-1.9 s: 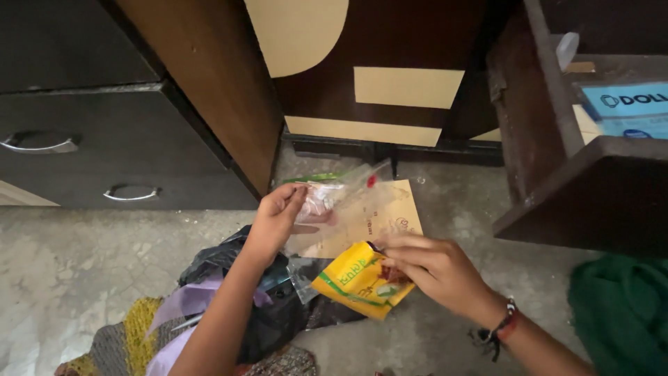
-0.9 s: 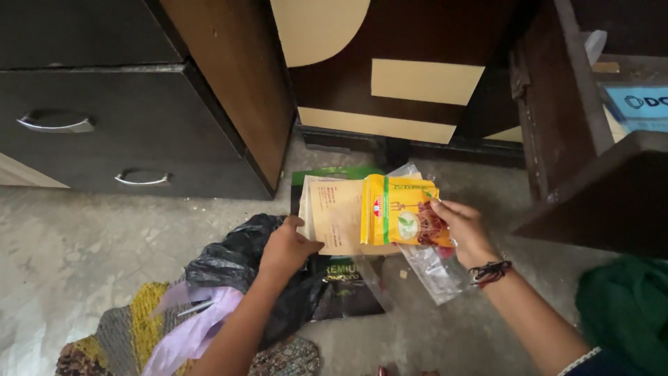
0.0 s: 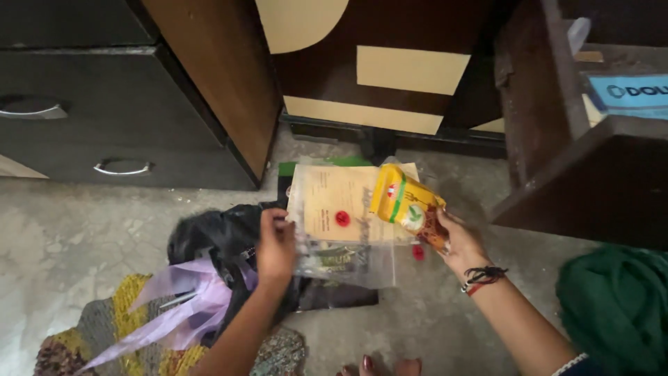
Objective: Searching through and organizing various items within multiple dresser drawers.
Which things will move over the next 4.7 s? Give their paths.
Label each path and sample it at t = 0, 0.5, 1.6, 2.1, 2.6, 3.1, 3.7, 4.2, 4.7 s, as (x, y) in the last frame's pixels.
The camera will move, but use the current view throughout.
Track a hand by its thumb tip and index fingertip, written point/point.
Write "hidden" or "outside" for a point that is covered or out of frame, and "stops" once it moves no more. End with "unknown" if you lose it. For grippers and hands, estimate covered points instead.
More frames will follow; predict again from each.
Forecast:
yellow spice packet: (410, 207) (407, 221) (328, 204) (342, 185) (350, 188) stops
small clear plastic bag with red dot: (417, 249) (418, 257) (383, 238) (414, 209) (414, 209) hidden hidden hidden hidden
large clear plastic bag with red logo: (340, 238) (321, 244) (326, 245) (332, 236) (341, 246) (341, 246) hidden hidden hidden
blue Dollar garment packet: (633, 98) (633, 98) (633, 98) (633, 98) (633, 98) (633, 98) (665, 112) outside outside
left hand: (293, 229)/(285, 216) (264, 216)/(247, 201) (286, 227)/(278, 206) (299, 227)/(283, 195) (313, 223)/(296, 198) outside (626, 95)/(603, 49) (619, 92)/(606, 44) outside
right hand: (441, 211)/(435, 208) (439, 222)/(435, 221) (353, 181)/(351, 189) (365, 196)/(369, 196) (374, 244)/(368, 242) (643, 139)/(627, 104) outside outside outside

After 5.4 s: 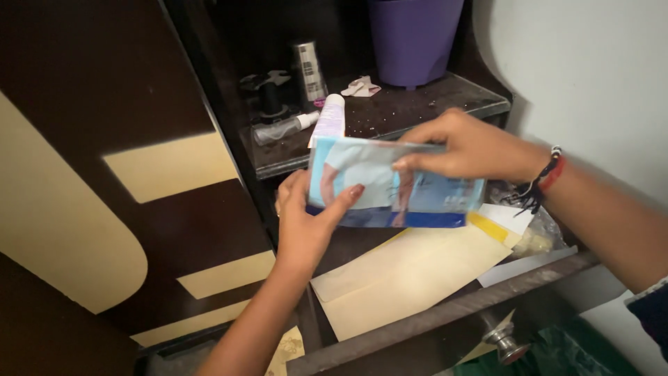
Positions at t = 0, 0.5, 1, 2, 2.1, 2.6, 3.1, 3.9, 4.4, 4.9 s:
blue Dollar garment packet: (395, 185) (367, 163) (291, 157) (274, 139) (261, 132) (264, 177) (302, 243) (234, 332) outside outside
cream envelopes with yellow edge: (412, 272) (412, 272) (407, 266) (396, 219) (405, 196) (456, 98) (337, 135) (248, 261) (36, 304) outside
left hand: (356, 191)/(324, 167) (330, 191)/(332, 183) (251, 199)/(255, 198) (221, 196)/(219, 189) (209, 195)/(205, 185) (216, 211)/(210, 196) (225, 231)/(239, 218) (181, 279)/(199, 249) outside outside/(205, 366)
right hand: (402, 168)/(394, 162) (397, 136)/(398, 105) (421, 230)/(409, 206) (424, 193)/(434, 186) (428, 177)/(437, 171) (484, 97)/(481, 74) (381, 108)/(366, 73) (291, 230)/(268, 171) (131, 272)/(162, 241) outside/(252, 373)

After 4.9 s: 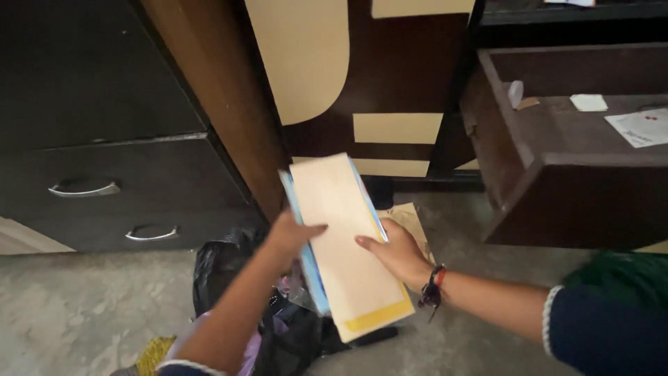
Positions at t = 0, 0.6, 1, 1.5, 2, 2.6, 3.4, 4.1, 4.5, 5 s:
blue Dollar garment packet: (311, 256) (309, 254) (367, 259) stops
cream envelopes with yellow edge: (348, 245) (343, 266) (357, 275) stops
small translucent plastic cup: (515, 94) (515, 94) (515, 94) hidden hidden hidden (571, 66) (595, 37) (552, 64) (344, 247)
orange plastic cap: (511, 101) (511, 101) (511, 101) hidden hidden hidden (573, 78) (633, 53) (605, 60) (401, 237)
left hand: (325, 228)/(314, 217) (320, 275)/(314, 253) (321, 231)/(328, 207) (489, 58)/(499, 29) (500, 101)/(514, 86) (486, 119)/(503, 101) (578, 96)/(556, 64) (574, 57)/(568, 36) (517, 98)/(526, 65) (358, 250)/(345, 252)
right hand: (357, 239)/(363, 232) (357, 279)/(361, 251) (362, 275)/(349, 251) (543, 164)/(518, 138) outside outside (632, 118)/(623, 101) (618, 87)/(599, 33) (597, 101)/(599, 39) (410, 265)/(389, 210)

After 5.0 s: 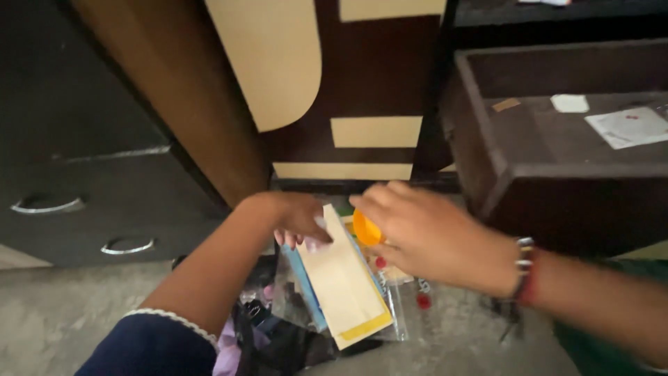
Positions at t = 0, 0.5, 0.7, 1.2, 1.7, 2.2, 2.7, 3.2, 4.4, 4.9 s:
small translucent plastic cup: (314, 238) (302, 270) (303, 267) (327, 259) (327, 259) hidden hidden hidden hidden hidden
orange plastic cap: (366, 227) (323, 270) (322, 275) (336, 278) (336, 278) hidden hidden hidden hidden hidden
small white square piece: (570, 103) (570, 103) (570, 103) (570, 103) (570, 103) (570, 103) (572, 82) (596, 83) hidden hidden
left hand: (333, 240)/(321, 243) (295, 277)/(310, 261) (299, 295)/(305, 248) (308, 273)/(326, 225) (446, 103)/(444, 81) (568, 85)/(573, 46) (526, 93)/(553, 80) (525, 100)/(545, 95) (588, 78)/(581, 76) (584, 55)/(585, 56)
right hand: (375, 254)/(355, 201) (328, 291)/(315, 261) (334, 296)/(312, 256) (362, 270)/(334, 240) (525, 116)/(517, 95) (643, 88)/(609, 75) (600, 94)/(581, 91) (616, 76)/(582, 73) (596, 100)/(575, 90) (599, 91)/(576, 103)

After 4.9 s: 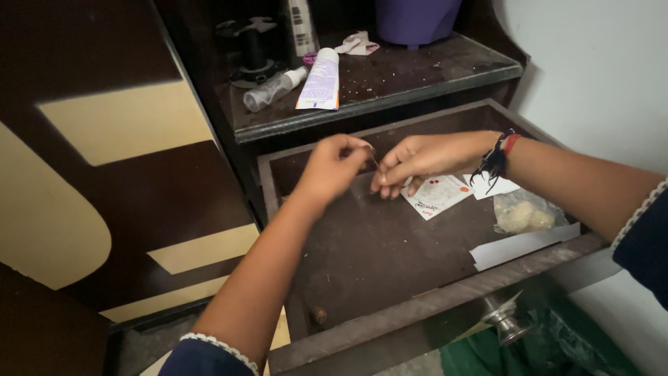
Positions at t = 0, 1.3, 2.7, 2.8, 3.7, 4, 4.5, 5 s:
small white square piece: hidden hidden (392, 170) (392, 171) (405, 174) stops
left hand: (368, 151)/(372, 148) (334, 125)/(369, 154) (368, 208)/(370, 203) (367, 215)/(372, 207) (372, 203)/(368, 187) (369, 195)/(353, 180) (362, 187)/(344, 175) (356, 179)/(336, 171)
right hand: (386, 182)/(378, 190) (388, 113)/(395, 180) (391, 175)/(401, 191) (392, 175)/(402, 190) (390, 154)/(399, 162) (427, 175)/(425, 176) (422, 205)/(419, 192) (419, 172)/(420, 174)

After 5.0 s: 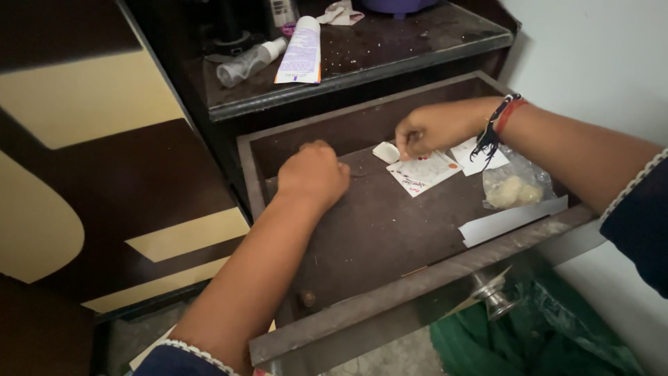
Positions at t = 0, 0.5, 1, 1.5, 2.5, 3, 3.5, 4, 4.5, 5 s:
thin dark hairpin: hidden hidden hidden hidden (404, 161) (402, 162) (410, 160) (381, 158) (368, 154) (366, 157)
left hand: (340, 164)/(319, 157) (331, 165)/(306, 154) (330, 170)/(306, 158) (332, 171)/(310, 157) (334, 173)/(310, 164) (334, 173)/(308, 163) (334, 172)/(307, 158) (361, 164)/(361, 165) (362, 155)/(361, 150) (352, 153)/(352, 144)
right hand: (404, 155)/(405, 157) (410, 166)/(406, 165) (402, 181)/(404, 181) (400, 181)/(401, 177) (410, 154)/(414, 159) (407, 165)/(401, 162) (406, 148)/(410, 153) (391, 142)/(389, 147) (380, 155)/(368, 162) (384, 163)/(374, 168)

